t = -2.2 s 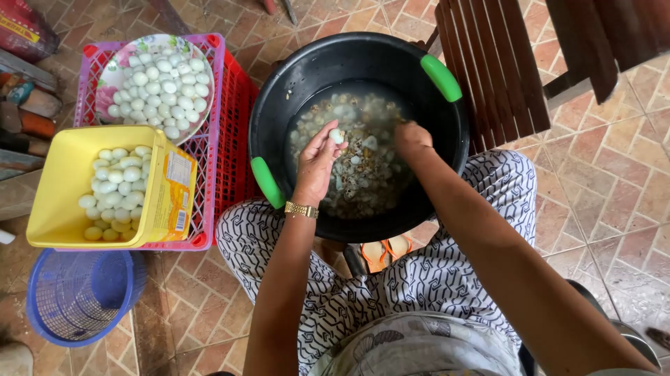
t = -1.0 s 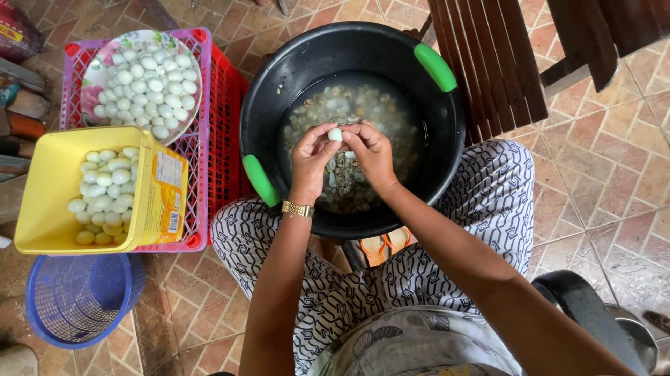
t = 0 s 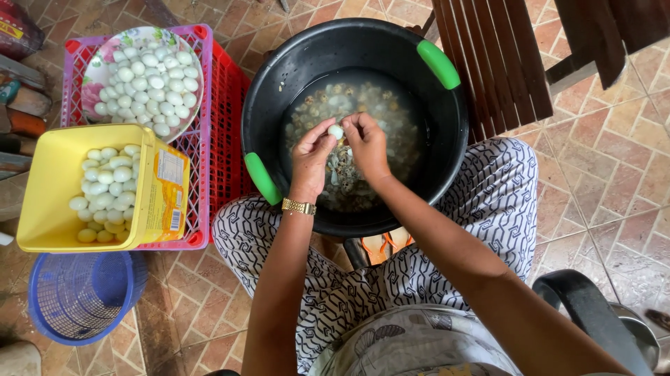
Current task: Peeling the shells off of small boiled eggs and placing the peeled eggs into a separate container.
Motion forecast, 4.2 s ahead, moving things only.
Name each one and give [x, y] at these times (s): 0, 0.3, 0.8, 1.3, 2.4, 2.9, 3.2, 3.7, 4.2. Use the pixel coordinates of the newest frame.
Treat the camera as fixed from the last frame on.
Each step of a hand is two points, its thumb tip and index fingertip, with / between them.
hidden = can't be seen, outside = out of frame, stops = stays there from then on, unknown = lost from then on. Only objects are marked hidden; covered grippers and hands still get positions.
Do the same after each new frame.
small white boiled quail egg: [335, 132] [336, 136] [349, 142] [352, 142] [353, 136] [335, 131] stops
left hand: [336, 137]/[330, 120] [338, 141]/[333, 121] [355, 148]/[350, 131] [362, 150]/[355, 127] [351, 142]/[348, 120] [335, 137]/[328, 119] [334, 137]/[329, 121] [342, 139]/[334, 123] [343, 138]/[335, 122]
right hand: [345, 123]/[342, 123] [394, 135]/[400, 136] [363, 133]/[362, 136] [360, 139]/[355, 131] [361, 132]/[360, 141] [354, 127]/[357, 128] [341, 133]/[342, 120] [345, 132]/[340, 126] [348, 130]/[341, 127]

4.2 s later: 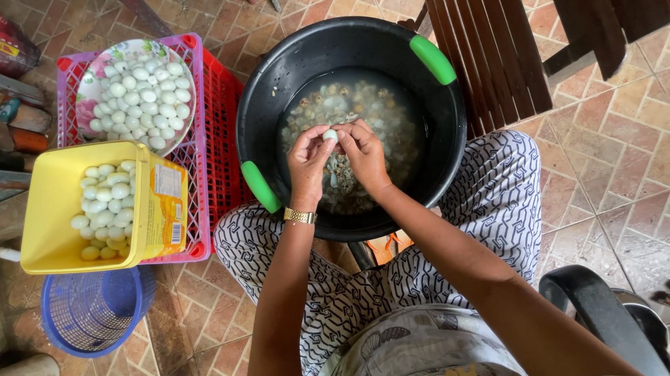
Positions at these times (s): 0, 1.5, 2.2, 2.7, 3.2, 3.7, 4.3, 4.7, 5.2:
small white boiled quail egg: [330, 136] [334, 137] [329, 137] [332, 137] [332, 137] [331, 139] [328, 134] [330, 136] [312, 137]
left hand: [334, 140]/[325, 125] [336, 144]/[330, 128] [339, 144]/[329, 124] [336, 143]/[327, 123] [335, 142]/[326, 122] [337, 143]/[328, 125] [329, 142]/[321, 123] [337, 143]/[327, 126] [298, 132]/[313, 125]
right hand: [339, 132]/[332, 129] [343, 129]/[338, 128] [339, 134]/[339, 132] [345, 130]/[341, 126] [341, 132]/[335, 130] [341, 133]/[336, 130] [346, 129]/[338, 131] [339, 132]/[336, 128] [342, 181]/[342, 182]

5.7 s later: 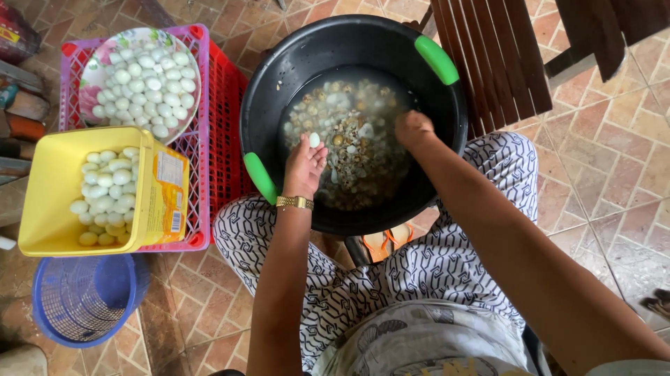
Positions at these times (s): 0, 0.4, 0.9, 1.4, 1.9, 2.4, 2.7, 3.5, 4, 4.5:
small white boiled quail egg: [314, 140] [326, 143] [330, 143] [352, 121] [360, 121] [362, 125] [371, 134] [351, 130] [345, 131] [316, 125]
left hand: [300, 132]/[310, 138] [313, 131]/[329, 142] [318, 129]/[335, 141] [334, 154]/[309, 130] [333, 150]/[320, 123] [318, 129]/[319, 118] [314, 127]/[316, 118] [351, 134]/[335, 110] [357, 136]/[348, 117] [310, 123]/[312, 111]
right hand: [404, 119]/[405, 115] [337, 138]/[332, 133] [331, 154]/[328, 138] [357, 116]/[348, 117] [370, 111]/[350, 123] [373, 121]/[352, 121] [382, 133]/[357, 127] [360, 128]/[343, 111] [352, 125]/[339, 116] [389, 163]/[386, 162]

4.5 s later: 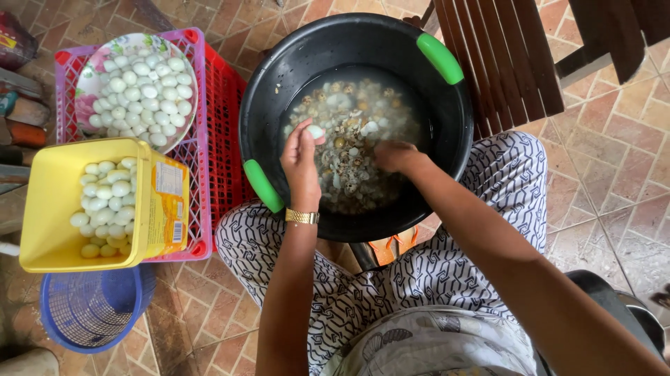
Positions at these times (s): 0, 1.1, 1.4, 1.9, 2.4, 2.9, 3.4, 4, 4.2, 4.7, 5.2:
small white boiled quail egg: [315, 132] [327, 148] [331, 134] [354, 141] [355, 160] [361, 154] [360, 154] [357, 150] [360, 151] [358, 151] [355, 149]
left hand: [308, 131]/[310, 117] [314, 133]/[334, 144] [302, 133]/[335, 143] [312, 140]/[325, 143] [315, 140]/[327, 143] [337, 139]/[341, 139] [370, 162]/[367, 141] [362, 153]/[366, 136] [359, 150]/[366, 138] [357, 150]/[365, 141] [348, 146]/[361, 139]
right hand: [391, 164]/[388, 163] [329, 164]/[321, 141] [328, 142]/[330, 128] [365, 128]/[339, 151] [366, 152]/[347, 161] [359, 157]/[359, 153] [369, 146]/[360, 156] [370, 146]/[360, 156] [371, 145]/[358, 156] [369, 147]/[356, 159] [373, 144]/[360, 154]

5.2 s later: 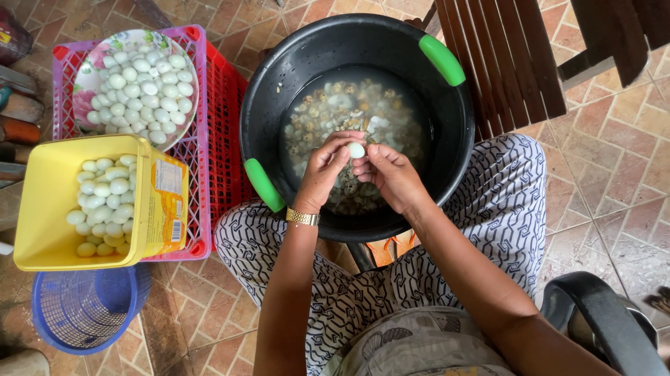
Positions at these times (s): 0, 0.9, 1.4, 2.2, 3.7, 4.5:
small white boiled quail egg: [356, 150] [357, 153] [349, 151] [334, 149] [344, 141] [345, 145]
left hand: [349, 147]/[362, 141] [356, 156]/[364, 140] [339, 147]/[356, 136] [323, 140]/[331, 137] [346, 139]/[349, 123] [355, 147]/[352, 122]
right hand: [374, 146]/[361, 155] [369, 149]/[362, 150] [368, 149]/[359, 149] [361, 140]/[366, 148] [350, 137]/[346, 144] [357, 141]/[344, 144]

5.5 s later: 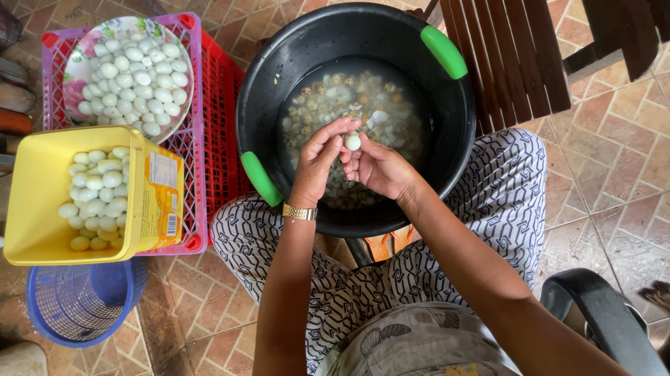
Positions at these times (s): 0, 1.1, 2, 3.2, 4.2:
left hand: [341, 137]/[348, 117] [354, 145]/[360, 130] [364, 152]/[361, 130] [353, 143]/[364, 130] [352, 144]/[360, 135]

